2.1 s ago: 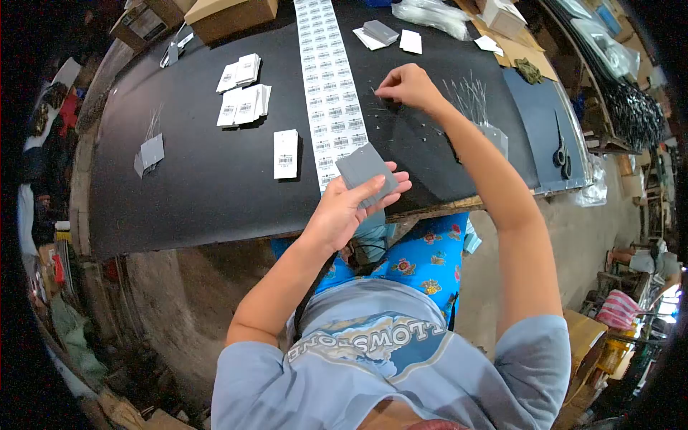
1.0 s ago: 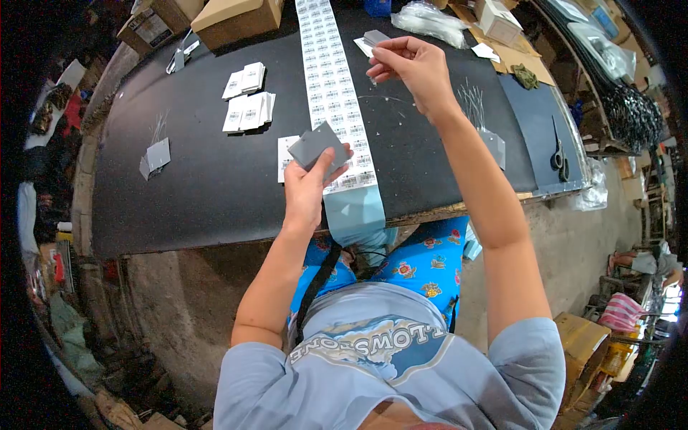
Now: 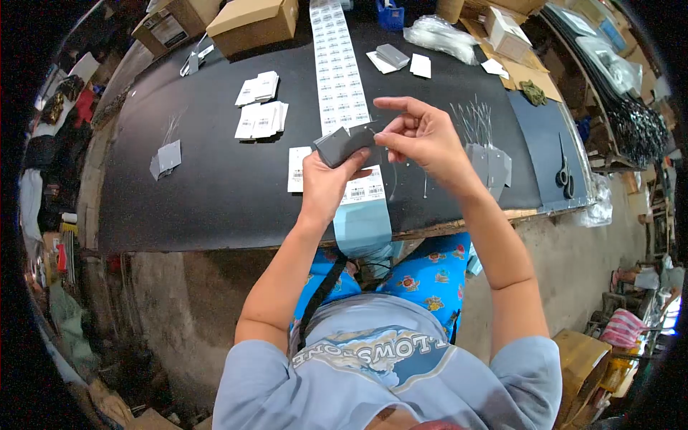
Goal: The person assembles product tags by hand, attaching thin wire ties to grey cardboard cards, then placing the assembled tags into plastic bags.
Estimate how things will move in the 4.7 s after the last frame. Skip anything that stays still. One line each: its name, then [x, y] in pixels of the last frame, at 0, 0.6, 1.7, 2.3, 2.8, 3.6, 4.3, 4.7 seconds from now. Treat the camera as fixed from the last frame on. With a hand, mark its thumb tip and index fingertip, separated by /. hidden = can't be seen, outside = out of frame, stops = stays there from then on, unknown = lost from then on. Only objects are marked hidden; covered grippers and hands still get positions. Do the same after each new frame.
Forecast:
stack of grey cards: [338, 146] [403, 153] [426, 209] [387, 199] [349, 181] [368, 159] [443, 131] [450, 178]
thin tag tie: [391, 163] [437, 149] hidden hidden hidden hidden hidden hidden
thin tag tie: hidden hidden hidden [373, 129] [388, 88] [398, 152] [462, 117] [463, 125]
grey card tag: [360, 137] [438, 132] [477, 174] hidden hidden hidden hidden hidden
grey card tag: hidden hidden hidden hidden hidden hidden [476, 134] [478, 172]
left hand: [365, 151]/[364, 141] [408, 145]/[419, 129] [439, 211]/[443, 206] [398, 199]/[408, 190] [360, 177]/[369, 168] [385, 162]/[384, 153] [435, 120]/[453, 108] [468, 185]/[465, 182]
right hand: [381, 138]/[377, 108] [441, 138]/[432, 117] [436, 120]/[436, 113] [368, 119]/[368, 111] [382, 60]/[381, 60] [400, 147]/[391, 125] [477, 116]/[463, 115] [462, 94]/[460, 97]

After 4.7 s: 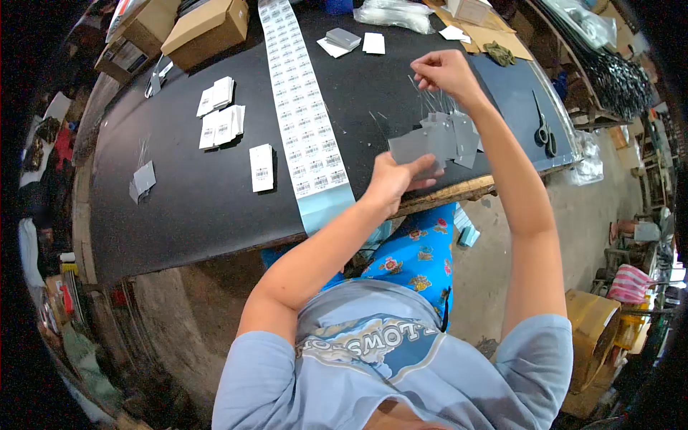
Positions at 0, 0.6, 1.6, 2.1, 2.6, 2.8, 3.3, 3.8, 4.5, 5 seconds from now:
stack of grey cards: [412, 152] [378, 198] [319, 145] [329, 144] [337, 114] [358, 124] [396, 180] [334, 175] [293, 159] [305, 146]
thin tag tie: [380, 126] [379, 144] [332, 125] [350, 121] [351, 102] [385, 91] [421, 102] hidden hidden hidden
thin tag tie: hidden hidden hidden hidden hidden hidden hidden [341, 122] [332, 105] [351, 163]
grey card tag: [436, 140] [423, 149] hidden hidden hidden hidden hidden hidden hidden hidden
grey card tag: hidden hidden hidden hidden [346, 113] [378, 114] [427, 145] hidden hidden hidden
left hand: [431, 155]/[430, 153] [398, 203]/[402, 195] [347, 152]/[340, 143] [339, 141]/[336, 133] [331, 110]/[334, 95] [362, 123]/[364, 111] [410, 182]/[416, 179] [345, 172]/[355, 166] [304, 158]/[312, 149] [321, 148]/[321, 137]
right hand: [413, 63]/[412, 66] [369, 112]/[374, 107] [349, 127]/[340, 106] [360, 126]/[353, 102] [368, 94]/[358, 97] [391, 72]/[385, 72] [406, 76]/[410, 71] [321, 106]/[329, 101] [322, 85]/[325, 85] [326, 128]/[322, 86]

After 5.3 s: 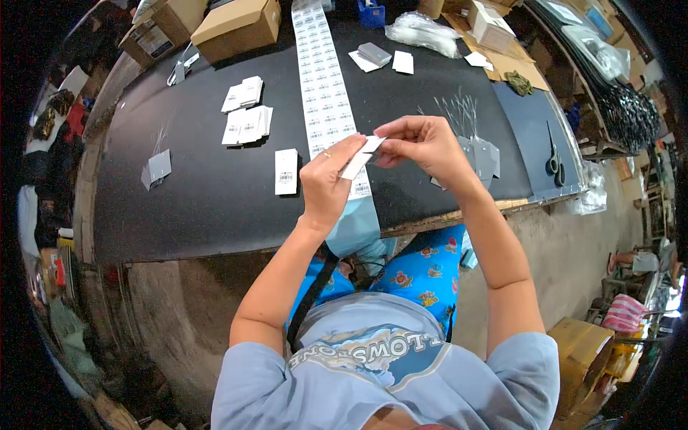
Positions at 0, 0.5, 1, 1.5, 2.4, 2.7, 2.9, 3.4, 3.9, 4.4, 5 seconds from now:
stack of grey cards: [357, 162] [396, 151] [424, 196] [255, 189] [249, 213] [246, 213] stops
clear plastic bag of ties: [424, 31] [424, 31] [424, 31] [424, 31] [421, 11] [362, 38] [332, 75] [340, 113] [340, 112] [339, 107] [317, 111]
thin tag tie: [381, 145] [430, 115] [450, 118] hidden hidden hidden hidden hidden hidden hidden hidden
grey card tag: [373, 144] [420, 134] [455, 163] [445, 165] [445, 165] [445, 165] hidden hidden hidden hidden hidden
left hand: [354, 161]/[360, 138] [404, 159]/[407, 146] [445, 193]/[447, 199] [249, 173]/[277, 190] [245, 202]/[266, 204] [242, 204]/[264, 201] stops
right hand: [385, 144]/[379, 134] [427, 99]/[426, 100] [443, 94]/[445, 96] [454, 56]/[457, 50] [437, 25]/[440, 11] [398, 52]/[391, 27] [370, 91]/[359, 65] [345, 84]/[333, 82] [318, 95]/[317, 88] [334, 102]/[327, 93] [325, 106]/[315, 101]

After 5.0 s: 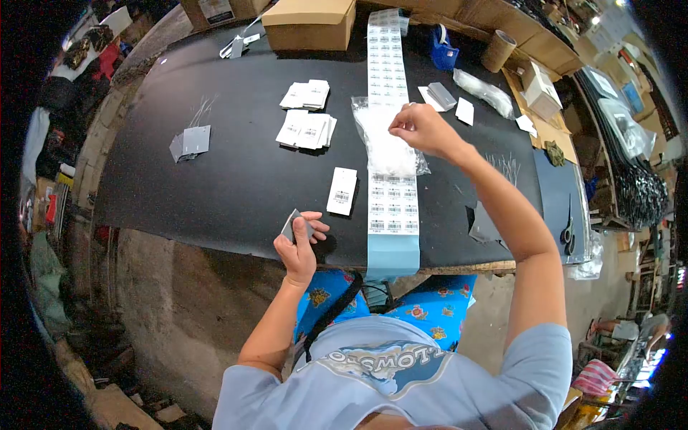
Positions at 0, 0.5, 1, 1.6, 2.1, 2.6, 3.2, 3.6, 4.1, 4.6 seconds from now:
stack of grey cards: [297, 227] [297, 227] [296, 228] [298, 228] [299, 228] [285, 228] [412, 216] [422, 233] [432, 244] [423, 252]
clear plastic bag of ties: [387, 140] [383, 133] [387, 137] [373, 120] [372, 119] [381, 120] stops
thin tag tie: hidden hidden hidden hidden hidden [428, 135] [430, 221] [438, 230] [445, 226] [425, 225]
left hand: [297, 217]/[318, 217] [298, 217]/[317, 216] [298, 218]/[317, 217] [302, 218]/[321, 217] [302, 219]/[321, 217] [282, 219]/[284, 197] [421, 208]/[440, 204] [430, 222]/[447, 223] [445, 241]/[457, 243] [437, 248]/[445, 250]
right hand: [401, 139]/[391, 130] [389, 151]/[396, 144] [399, 149]/[404, 143] [398, 131]/[398, 128] [391, 123]/[391, 120] [439, 144]/[440, 144] [436, 225]/[435, 223] [447, 235]/[449, 232] [466, 217]/[455, 233] [448, 207]/[430, 214]

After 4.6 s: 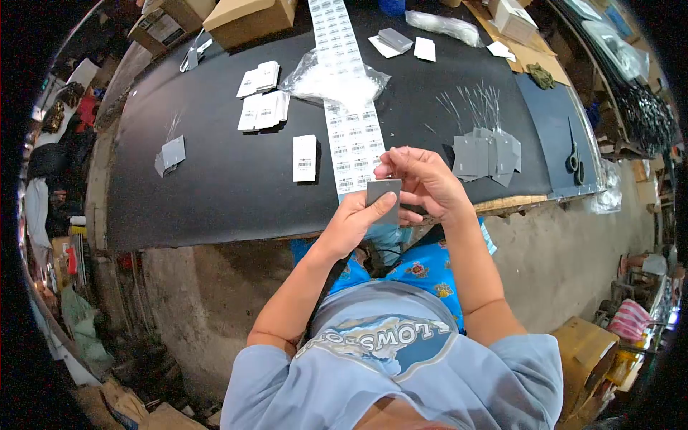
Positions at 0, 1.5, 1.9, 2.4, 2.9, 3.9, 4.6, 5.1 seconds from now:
stack of grey cards: [383, 201] [379, 178] [391, 185] [416, 175] [429, 191] [360, 192] [320, 148] [349, 158]
thin tag tie: [387, 172] [404, 165] [413, 176] [440, 153] [452, 112] hidden hidden hidden
grey card tag: hidden hidden hidden [427, 169] [453, 155] hidden hidden hidden
left hand: [394, 194]/[411, 195] [386, 178]/[389, 164] [379, 186]/[398, 166] [407, 175]/[422, 158] [439, 180]/[449, 184] [364, 186]/[382, 177] [317, 141]/[345, 121] [355, 154]/[378, 135]
right hand: [401, 146]/[384, 159] [407, 170]/[411, 150] [410, 179]/[406, 168] [450, 143]/[447, 141] [447, 77]/[451, 72] [334, 71]/[343, 69] [381, 121]/[378, 122] [388, 125]/[383, 122]

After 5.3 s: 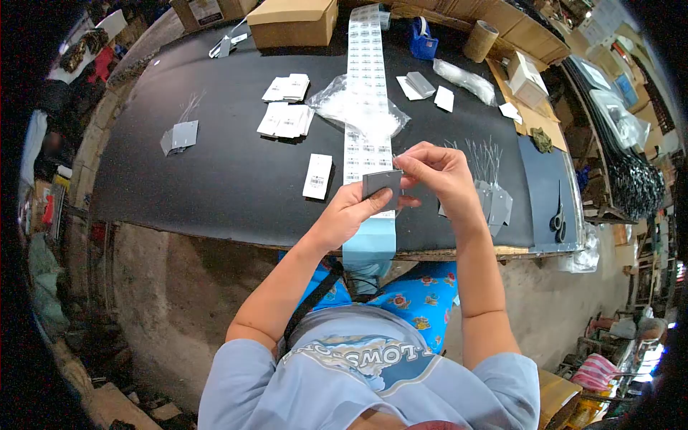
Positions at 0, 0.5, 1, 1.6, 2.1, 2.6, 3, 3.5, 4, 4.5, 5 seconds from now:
stack of grey cards: [382, 190] [364, 179] [367, 177] [383, 185] [414, 194] [437, 211] [403, 208] [402, 207] [407, 193] [433, 221] [442, 238]
thin tag tie: [398, 163] [427, 163] [406, 179] [413, 177] [436, 173] [476, 167] [454, 158] hidden hidden hidden hidden
thin tag tie: hidden hidden hidden hidden hidden hidden hidden [434, 185] [422, 191] [434, 237] [440, 184]
grey card tag: hidden hidden [392, 168] [409, 176] [438, 186] [469, 208] [451, 198] stops
left hand: [390, 192]/[407, 179] [370, 168]/[389, 158] [388, 179]/[388, 172] [392, 186]/[402, 170] [413, 183]/[429, 165] [459, 218]/[458, 214] [421, 207]/[426, 205] [412, 194]/[423, 191] [406, 204]/[424, 186] [410, 217]/[443, 199] [454, 239]/[460, 235]
right hand: [404, 161]/[399, 163] [436, 148]/[431, 147] [410, 177]/[409, 169] [420, 183]/[425, 160] [447, 178]/[438, 171] [491, 134]/[488, 136] [471, 131]/[476, 130] [433, 168]/[431, 169] [425, 194]/[424, 192] [446, 221]/[439, 216] [447, 161]/[447, 160]

